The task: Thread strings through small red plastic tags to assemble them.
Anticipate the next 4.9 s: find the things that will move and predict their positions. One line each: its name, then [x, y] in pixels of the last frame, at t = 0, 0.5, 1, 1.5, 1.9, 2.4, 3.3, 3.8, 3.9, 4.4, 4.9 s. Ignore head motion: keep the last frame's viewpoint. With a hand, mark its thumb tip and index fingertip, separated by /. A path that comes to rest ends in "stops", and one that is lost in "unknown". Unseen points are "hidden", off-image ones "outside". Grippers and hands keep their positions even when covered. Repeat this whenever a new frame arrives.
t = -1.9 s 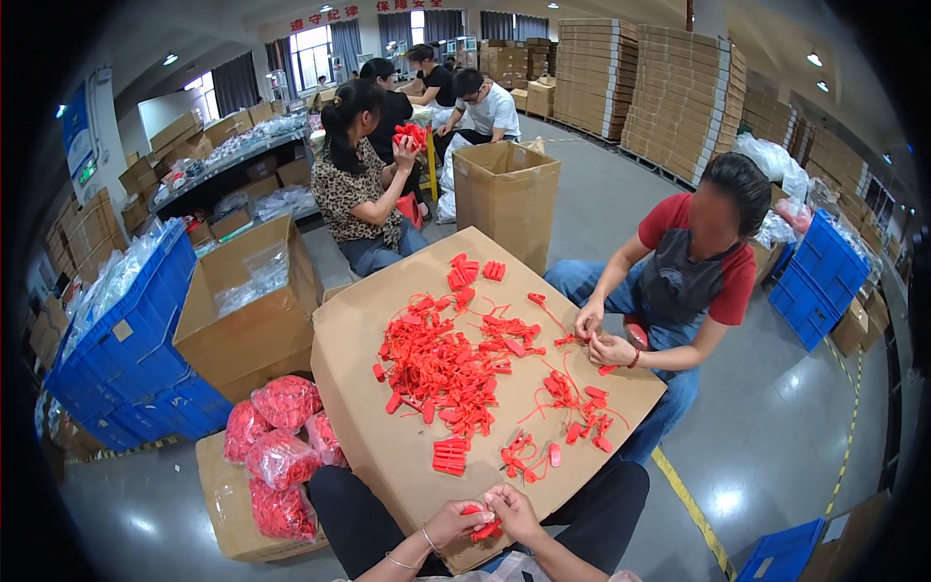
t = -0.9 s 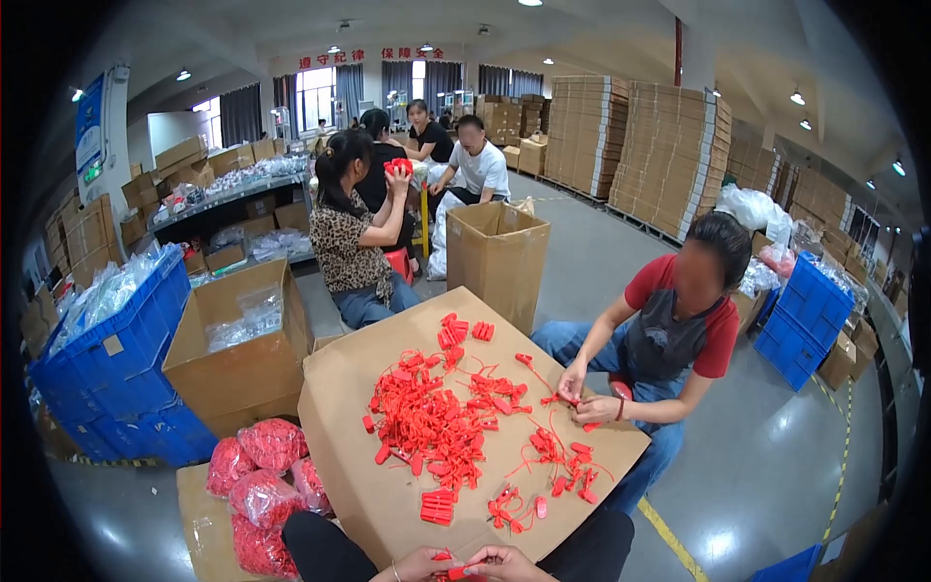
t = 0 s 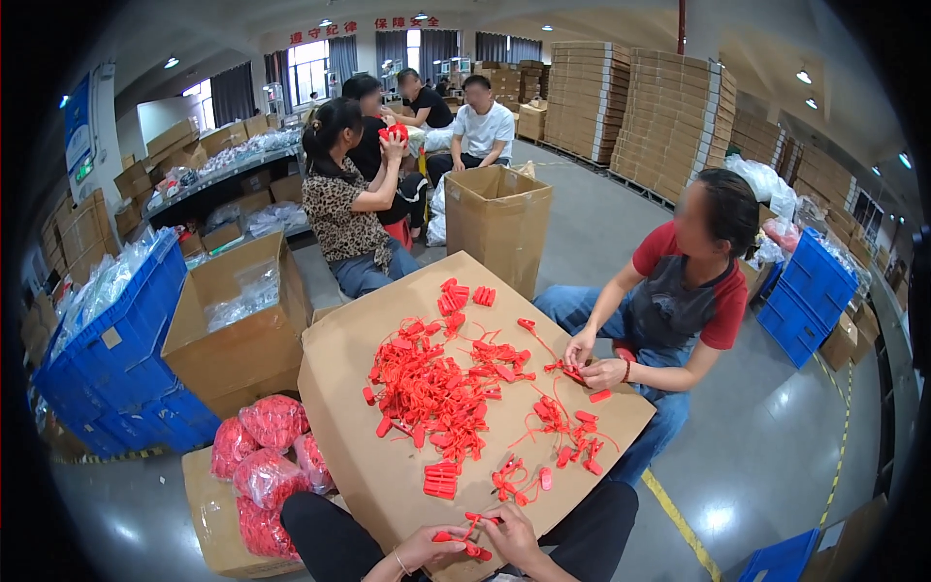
red plastic tag with string: [476, 546] [476, 539] [473, 531] [480, 535] [479, 526] [480, 540] [466, 523] [475, 519] [476, 525] [465, 522] [467, 517]
red-handled threading needle: [442, 537] [443, 528] [444, 523] [447, 519] [451, 528] [454, 529] [420, 512] [435, 523] [435, 530] [439, 522] [438, 518]
left hand: [465, 543]/[470, 535] [465, 531]/[467, 523] [463, 521]/[465, 520] [467, 516]/[468, 512] [470, 532]/[470, 525] [475, 536]/[473, 530] [439, 512]/[441, 508] [454, 533]/[455, 524] [457, 539]/[459, 529] [458, 529]/[459, 522] [458, 525]/[457, 522]
right hand: [484, 522]/[488, 515] [488, 520]/[492, 515] [476, 524]/[478, 514] [486, 518]/[484, 513] [482, 527]/[482, 520] [481, 531]/[483, 517] [482, 538]/[485, 524] [488, 516]/[488, 499] [487, 514]/[487, 501] [468, 513]/[470, 510] [474, 483]/[475, 460]

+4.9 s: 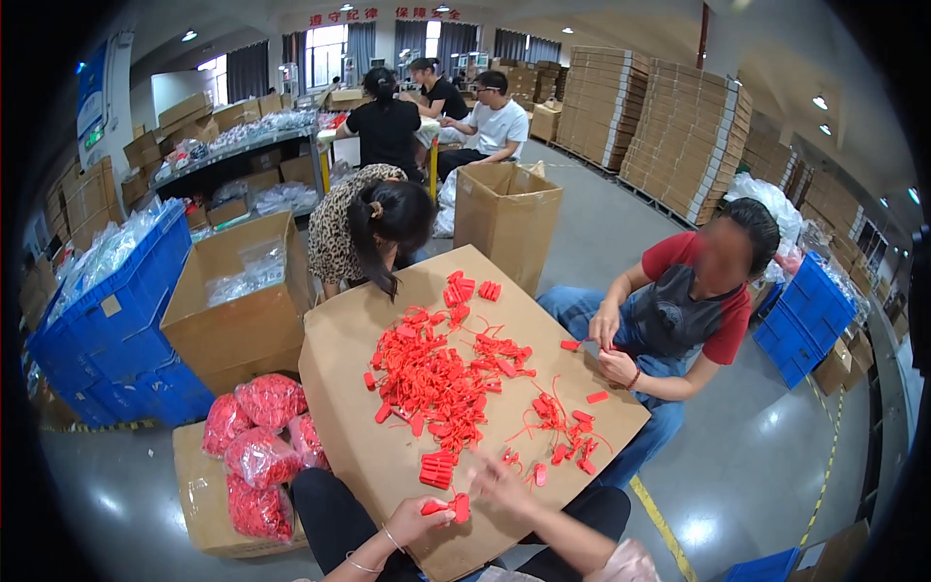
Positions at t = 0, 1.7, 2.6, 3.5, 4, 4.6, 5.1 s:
red plastic tag with string: [461, 508] [526, 157] hidden hidden hidden hidden hidden
red-handled threading needle: [432, 508] hidden [443, 532] [420, 534] [417, 540] [437, 520] [458, 509]
red plastic tag: [540, 474] [540, 474] [540, 474] [540, 474] [540, 468] [518, 495] hidden
red string with clasp: hidden hidden hidden [499, 480] [499, 480] [504, 479] [473, 493]
left hand: [452, 515]/[451, 512] [420, 495]/[434, 503] [446, 524]/[458, 531] [420, 517]/[437, 519] [428, 526]/[438, 522] [453, 522]/[452, 523] [481, 510]/[482, 510]
right hand: [471, 474]/[473, 452] [507, 226]/[503, 224] outside/[337, 567] [440, 546]/[432, 537] [529, 489]/[529, 482] [521, 481]/[522, 480] [489, 499]/[491, 497]

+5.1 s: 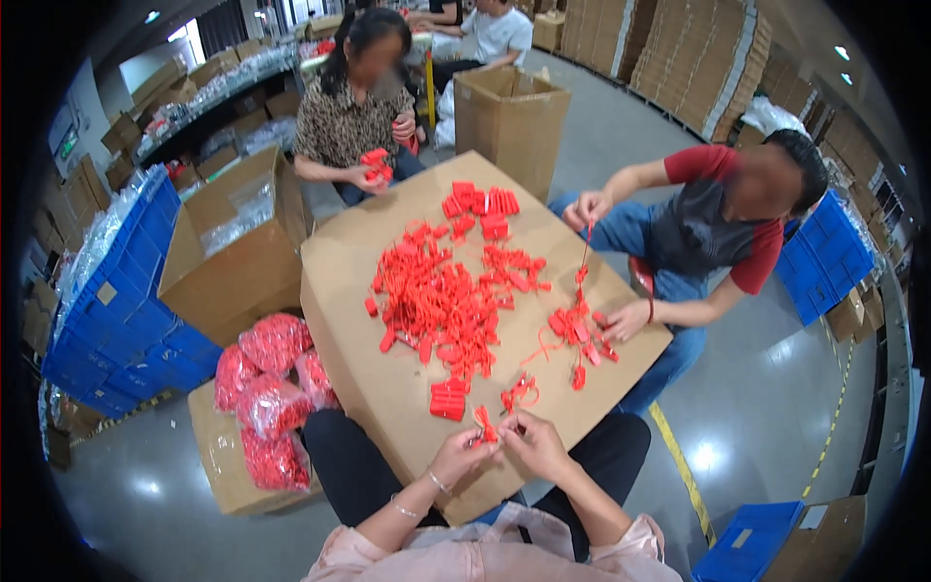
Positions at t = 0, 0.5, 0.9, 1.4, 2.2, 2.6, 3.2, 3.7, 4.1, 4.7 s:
red-handled threading needle: [471, 442] [438, 473] hidden hidden [446, 461] [451, 464] hidden hidden hidden hidden
left hand: [495, 443]/[496, 443] [445, 464]/[449, 469] [447, 461]/[449, 467] [444, 457]/[444, 465] [447, 463]/[450, 457] [443, 460]/[452, 456] [460, 461]/[460, 441] [463, 462]/[466, 442] [465, 459]/[468, 441] [466, 455]/[475, 429]
right hand: [503, 431]/[505, 429] [500, 432]/[500, 426] [455, 468]/[453, 458] [464, 464]/[468, 459] [476, 465]/[478, 459] [484, 465]/[486, 462] [481, 458]/[481, 454] [482, 460]/[482, 455] [479, 458]/[478, 456] [474, 463]/[479, 457]

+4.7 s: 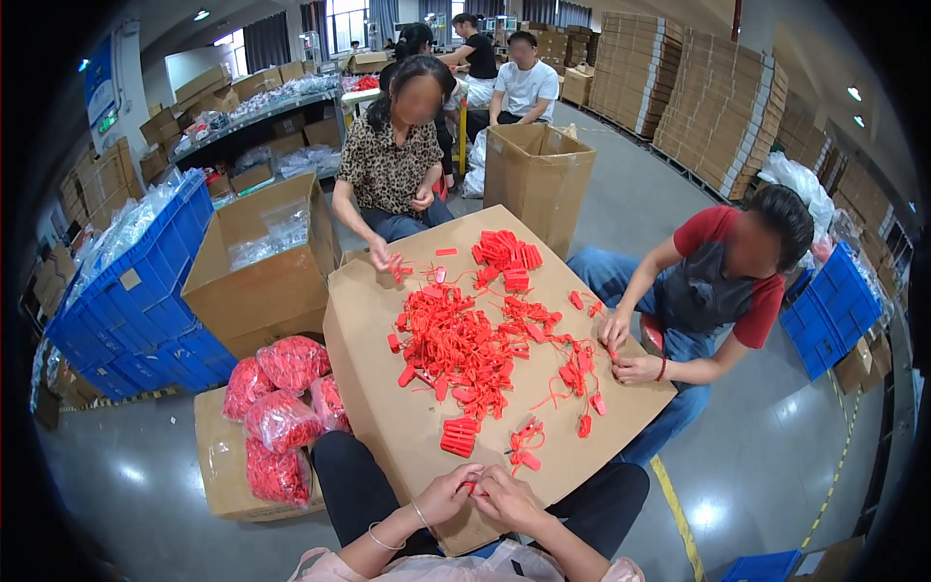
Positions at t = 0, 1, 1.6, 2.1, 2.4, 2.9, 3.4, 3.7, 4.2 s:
red plastic tag: [468, 486] [497, 479] [495, 474] [487, 481] [478, 510] [489, 518] [482, 485] [489, 510] [468, 510]
red string with clasp: hidden [512, 460] [463, 471] [459, 488] [472, 490] [478, 501] [467, 496] [488, 480] [461, 480]
left hand: [469, 489]/[480, 466] [486, 489]/[483, 488] [474, 479]/[471, 483] [467, 475]/[472, 480] [480, 492]/[484, 496] [487, 512]/[488, 514] [475, 482]/[483, 484] [482, 476]/[487, 477] [471, 479]/[471, 482]
right hand: [476, 497]/[482, 492] [530, 458]/[528, 452] [532, 461]/[530, 458] [506, 491]/[506, 485] [486, 499]/[483, 496] [503, 487]/[498, 487] [485, 493]/[481, 492] [490, 494]/[489, 486] [486, 500]/[489, 491]

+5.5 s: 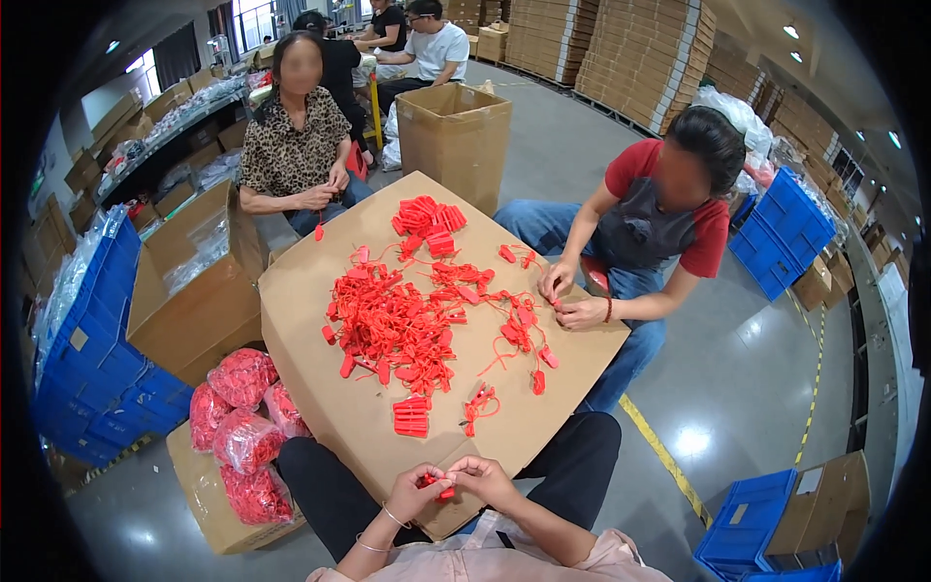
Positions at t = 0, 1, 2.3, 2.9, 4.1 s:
red plastic tag: [444, 492] [439, 495] [453, 505] [462, 479] [458, 469]
red string with clasp: [428, 480] [426, 475] [467, 493] [438, 475] [448, 471]
left hand: [447, 481]/[445, 481] [441, 477]/[442, 479] [448, 497]/[447, 505] [446, 483]/[446, 481] [450, 476]/[443, 461]
right hand: [452, 475]/[447, 474] [451, 475]/[446, 471] [463, 503]/[455, 499] [473, 485]/[470, 478] [468, 475]/[468, 470]

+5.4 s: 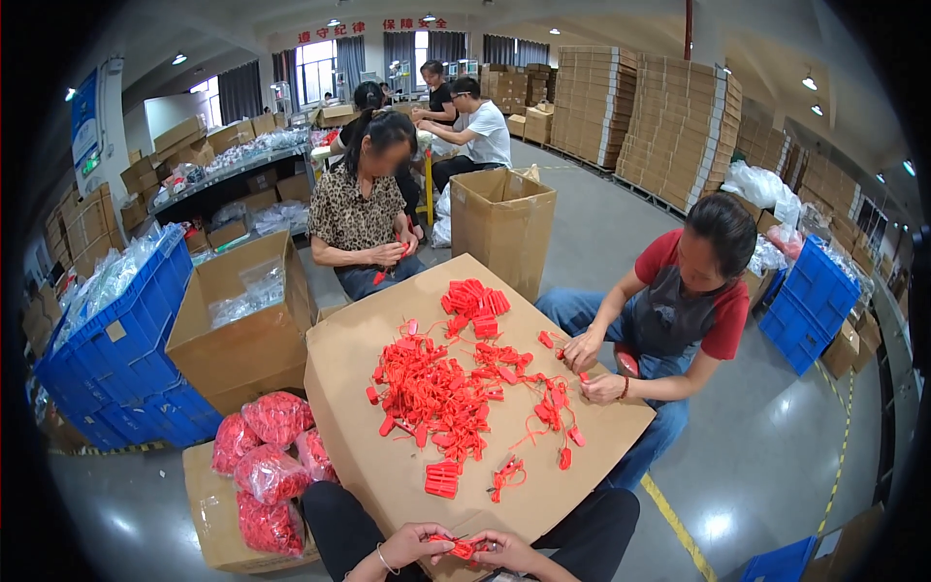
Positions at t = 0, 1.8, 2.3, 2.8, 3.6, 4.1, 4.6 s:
red-handled threading needle: [436, 538] [458, 528] hidden hidden hidden hidden hidden
red plastic tag: [463, 550] [487, 527] [513, 199] hidden hidden hidden hidden
red string with clasp: [452, 546] [480, 533] [506, 206] hidden hidden hidden hidden
left hand: [448, 544]/[454, 540] [473, 531]/[473, 526] [445, 533]/[450, 530] [469, 544]/[479, 541] [472, 560]/[475, 546] [473, 555]/[478, 547] [461, 546]/[467, 542]
right hand: [474, 553]/[464, 541] [486, 529]/[482, 528] [525, 226]/[520, 226] [307, 507]/[269, 462] outside/[364, 543] outside [508, 558]/[451, 540]

